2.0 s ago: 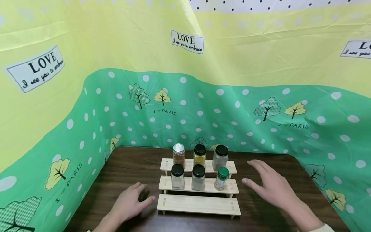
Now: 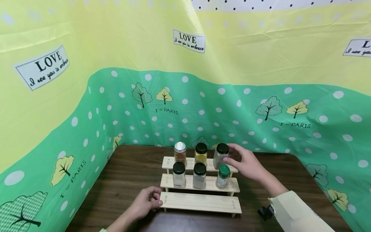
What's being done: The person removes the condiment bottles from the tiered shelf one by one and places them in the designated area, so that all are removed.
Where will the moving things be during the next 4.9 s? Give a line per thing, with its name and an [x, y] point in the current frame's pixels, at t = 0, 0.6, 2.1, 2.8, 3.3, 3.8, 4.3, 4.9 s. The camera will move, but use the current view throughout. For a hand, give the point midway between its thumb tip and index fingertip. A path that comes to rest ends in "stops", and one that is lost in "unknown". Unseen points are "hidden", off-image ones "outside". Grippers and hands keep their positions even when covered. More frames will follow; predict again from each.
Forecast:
black-lidded jar of gray spice: [221, 155] [222, 155] [249, 174] [248, 178] [247, 177] [245, 181] stops
right hand: [231, 153] [231, 153] [261, 171] [260, 176] [259, 177] [259, 172] [254, 157] [225, 148]

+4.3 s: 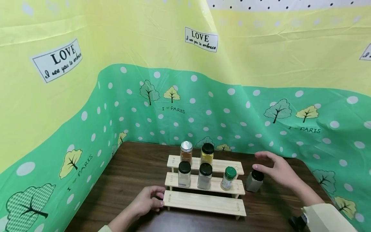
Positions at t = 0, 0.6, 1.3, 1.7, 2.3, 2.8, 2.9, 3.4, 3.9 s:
black-lidded jar of yellow spice: [207, 155] [207, 155] [207, 155] [206, 155] [206, 154] [208, 154] [210, 153] [225, 152] [251, 154]
right hand: [261, 160] [232, 150] [214, 152] [213, 154] [213, 154] [215, 153] [217, 152] [235, 147] [263, 149]

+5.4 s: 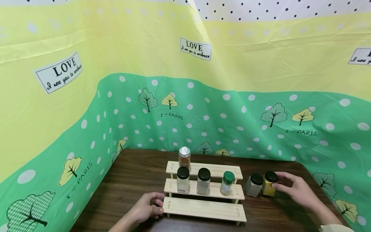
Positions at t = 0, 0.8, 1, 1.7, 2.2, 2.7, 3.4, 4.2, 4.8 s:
right hand: [279, 180] [282, 184] [282, 184] [280, 181] [278, 170] [253, 158] [216, 153] [195, 156] [192, 158]

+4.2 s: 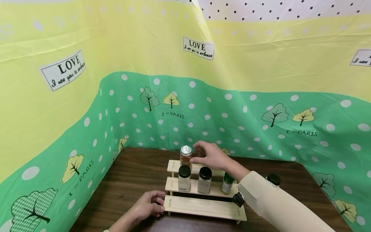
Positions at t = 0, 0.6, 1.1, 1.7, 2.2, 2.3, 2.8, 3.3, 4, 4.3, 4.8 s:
silver-lidded jar of orange spice: [186, 157] [186, 156] [186, 157] [185, 157] [192, 155] [194, 153] [212, 148] [237, 148] [275, 160] [285, 163] [291, 171]
right hand: [196, 155] [193, 157] [194, 158] [193, 159] [199, 154] [202, 152] [221, 145] [249, 144] [288, 156] [298, 160] [302, 169]

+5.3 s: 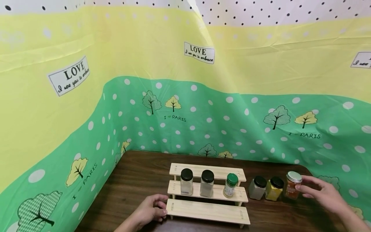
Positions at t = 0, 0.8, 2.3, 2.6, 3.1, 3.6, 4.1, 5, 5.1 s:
right hand: [304, 181] [302, 187] [310, 185] [305, 181] [278, 178] [256, 180] [245, 181] [238, 184] [237, 184]

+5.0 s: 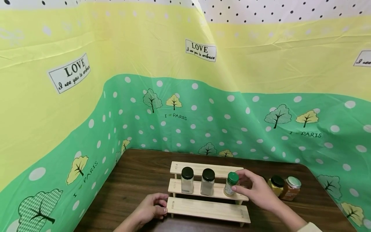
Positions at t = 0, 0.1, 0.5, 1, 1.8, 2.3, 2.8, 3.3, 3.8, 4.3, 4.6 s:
green-capped spice bottle: [231, 184] [231, 184] [231, 184] [242, 185] [263, 196] [262, 201] stops
right hand: [239, 182] [238, 183] [239, 183] [250, 183] [270, 194] [270, 200] [270, 203] [270, 202] [271, 202] [273, 196] [266, 184]

